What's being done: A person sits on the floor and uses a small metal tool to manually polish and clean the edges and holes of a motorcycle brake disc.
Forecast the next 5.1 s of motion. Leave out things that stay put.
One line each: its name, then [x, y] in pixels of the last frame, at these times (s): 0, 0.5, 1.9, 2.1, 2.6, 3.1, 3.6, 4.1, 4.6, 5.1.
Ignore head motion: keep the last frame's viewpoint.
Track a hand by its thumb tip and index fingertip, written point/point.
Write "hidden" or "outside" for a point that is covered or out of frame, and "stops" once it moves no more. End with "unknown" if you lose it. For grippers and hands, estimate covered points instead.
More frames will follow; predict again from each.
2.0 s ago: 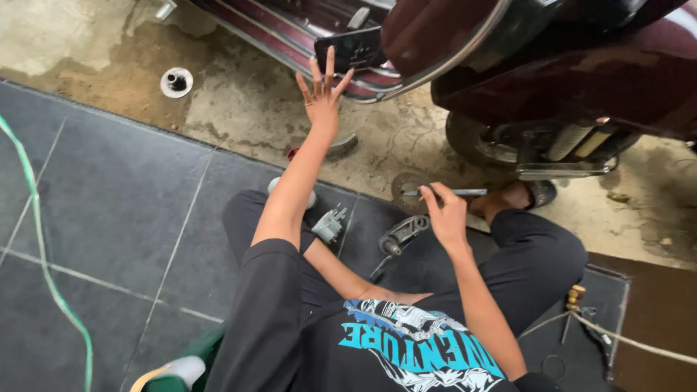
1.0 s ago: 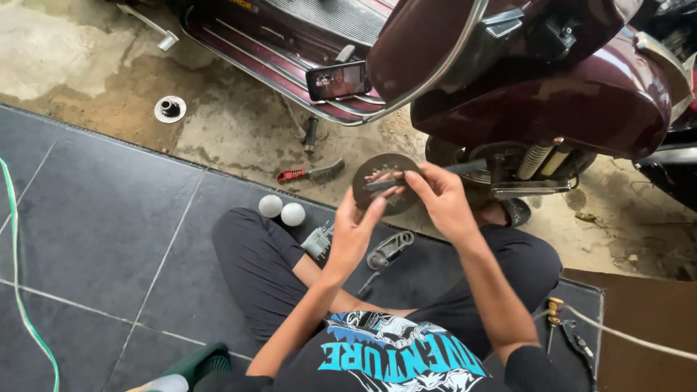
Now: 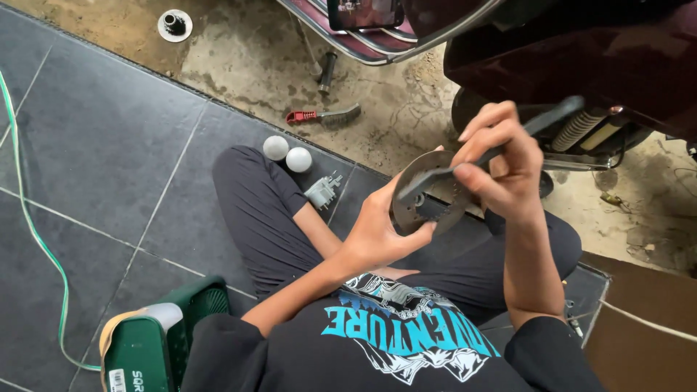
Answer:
round metal brake disc: [430, 196] [422, 196] [419, 197] [415, 203] [418, 204] [413, 202] [414, 199] stops
flat metal file: [490, 148] [480, 152] [474, 138] [451, 158] [473, 135] [445, 163] [469, 128] [445, 161] [471, 129] [454, 143]
left hand: [435, 223]/[435, 164] [423, 216]/[427, 204] [418, 224]/[422, 163] [417, 222]/[427, 195] [416, 224]/[423, 177] [414, 224]/[424, 183] [414, 219]/[421, 177] [412, 218]/[421, 179] [413, 221]/[418, 168] [411, 217]/[416, 171]
right hand: [453, 167]/[465, 160] [433, 170]/[448, 169] [438, 153]/[450, 149] [414, 176]/[429, 172] [446, 140]/[458, 140] [412, 185]/[425, 178] [441, 140]/[452, 137] [410, 182]/[425, 175] [443, 140]/[456, 135] [416, 162]/[429, 154]

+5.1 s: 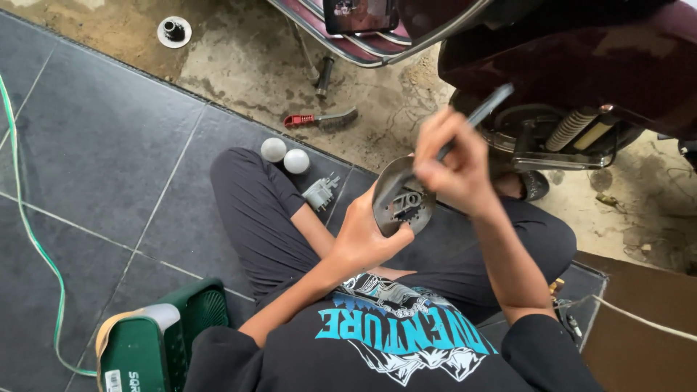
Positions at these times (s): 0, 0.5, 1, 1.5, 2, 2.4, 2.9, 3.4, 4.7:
flat metal file: [446, 146] [438, 154] [457, 130] [430, 163] [444, 137] [442, 142] [428, 159] [449, 140] [436, 146]
left hand: [406, 220]/[410, 174] [404, 220]/[410, 178] [404, 220]/[410, 183] [408, 223]/[412, 192] [396, 229]/[402, 187] [399, 227]/[400, 174] [398, 222]/[399, 163] [397, 227]/[399, 175] [391, 223]/[394, 173]
right hand: [410, 165]/[423, 157] [405, 176]/[419, 168] [429, 143]/[441, 140] [409, 182]/[418, 174] [424, 148]/[433, 140] [411, 159]/[423, 154] [395, 185]/[405, 175] [425, 152]/[433, 146] [408, 163]/[416, 154]

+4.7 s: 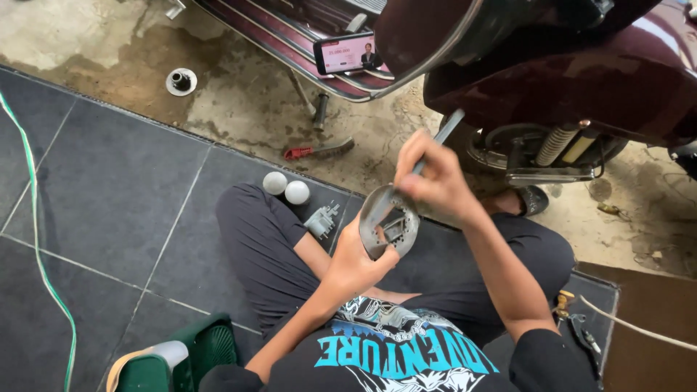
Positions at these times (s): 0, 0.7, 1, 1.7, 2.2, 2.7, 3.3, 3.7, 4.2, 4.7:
round metal brake disc: [389, 223] [388, 223] [386, 224] [385, 226] [382, 223] [379, 224] [382, 226] [383, 224] [370, 209] [408, 167]
flat metal file: [418, 168] [411, 175] [407, 177] [406, 181] [412, 162] [398, 183] [397, 191] [398, 186] [405, 175] [436, 156]
left hand: [384, 245]/[383, 195] [383, 243]/[380, 193] [383, 242]/[380, 194] [387, 243]/[387, 198] [380, 245]/[375, 194] [380, 242]/[374, 194] [382, 243]/[386, 203] [380, 243]/[378, 201] [373, 226]/[360, 174] [347, 137]/[351, 126]
right hand: [393, 186]/[401, 177] [393, 193]/[396, 181] [385, 194]/[391, 184] [384, 204]/[391, 191] [389, 178]/[396, 170] [376, 205]/[382, 193] [375, 216]/[380, 203] [377, 206]/[382, 196] [391, 218]/[372, 176] [412, 172]/[427, 167]

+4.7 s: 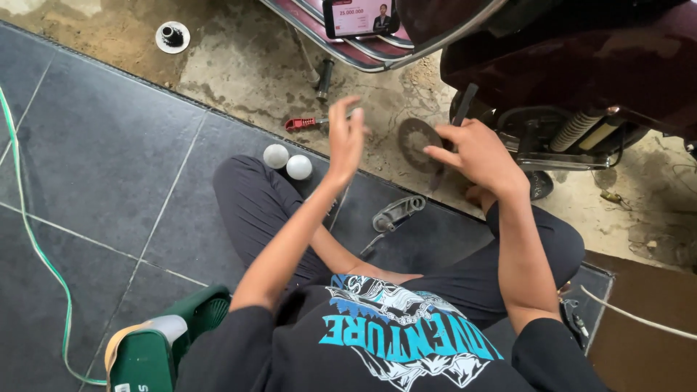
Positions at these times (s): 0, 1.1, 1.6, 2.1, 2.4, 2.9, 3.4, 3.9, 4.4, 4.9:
round metal brake disc: [420, 145] [405, 164] [403, 166] [382, 172] [392, 185] [406, 204] [420, 232] [409, 228] [399, 228] [399, 228]
flat metal file: [452, 135] [433, 152] [430, 155] [433, 143] [526, 126] [476, 156] [452, 205] [476, 184] [435, 196] [450, 180]
left hand: [356, 108]/[360, 96] [322, 55]/[381, 22] [330, 90]/[315, 45] [386, 194]/[378, 151] [378, 196]/[382, 165] [401, 225]/[406, 165] [418, 243]/[427, 213] [396, 235]/[417, 185] [391, 233]/[403, 176] [386, 234]/[401, 175]
right hand: [425, 151]/[441, 146] [414, 170]/[420, 158] [413, 172]/[420, 160] [402, 180]/[396, 174] [481, 155]/[476, 141] [423, 183]/[435, 172] [413, 222]/[426, 219] [446, 187]/[459, 186] [406, 203]/[424, 200] [425, 181]/[444, 185]

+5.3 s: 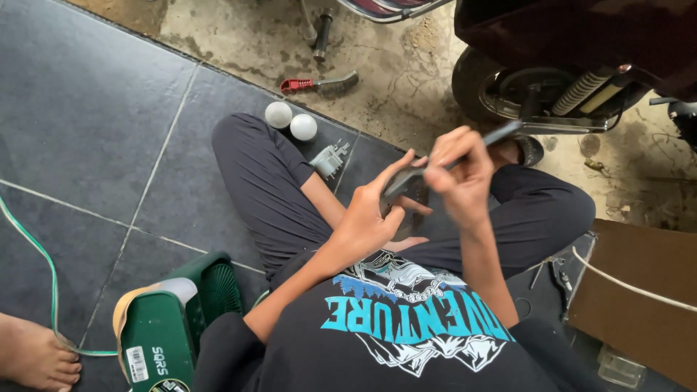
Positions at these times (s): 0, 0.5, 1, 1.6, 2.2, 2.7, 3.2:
flat metal file: [453, 160] [440, 159] [435, 173] [454, 163] [448, 165] [435, 172] [459, 159]
left hand: [392, 208]/[411, 146] [386, 213]/[401, 152] [398, 215]/[412, 159] [399, 228]/[419, 169] [401, 223]/[415, 168] [397, 223]/[414, 170] [390, 216]/[402, 160]
right hand: [423, 169]/[443, 165] [411, 168]/[430, 166] [400, 187]/[417, 182] [417, 174]/[434, 172] [411, 179]/[426, 176] [401, 186]/[417, 181] [445, 160]/[447, 155]

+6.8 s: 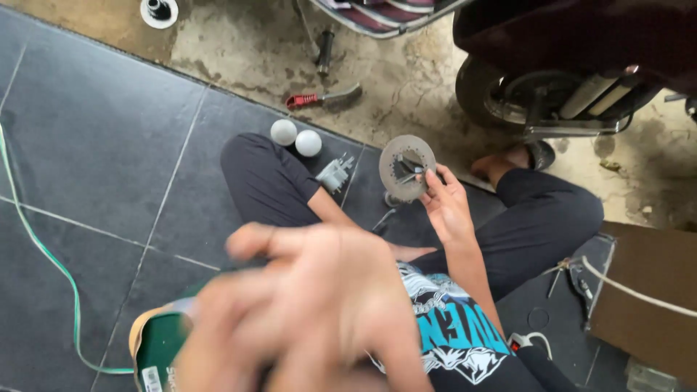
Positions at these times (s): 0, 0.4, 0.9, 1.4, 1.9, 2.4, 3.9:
round metal brake disc: [407, 168] [402, 166] [388, 167] [408, 190] [404, 194] [400, 198] [384, 199]
flat metal file: [427, 175] [432, 175] [491, 163] [457, 182] [457, 190] [437, 197] [423, 193]
left hand: [388, 278]/[332, 307] [409, 199]/[378, 150] [388, 189]/[372, 149] [415, 221]/[402, 179] [415, 224]/[406, 183] [410, 224]/[398, 178] [384, 221]/[374, 175]
right hand: [434, 176]/[431, 167] [427, 175]/[429, 161] [473, 160]/[470, 143] [419, 186]/[427, 174] [421, 193]/[426, 185] [410, 200]/[413, 192] [399, 198]/[400, 190]

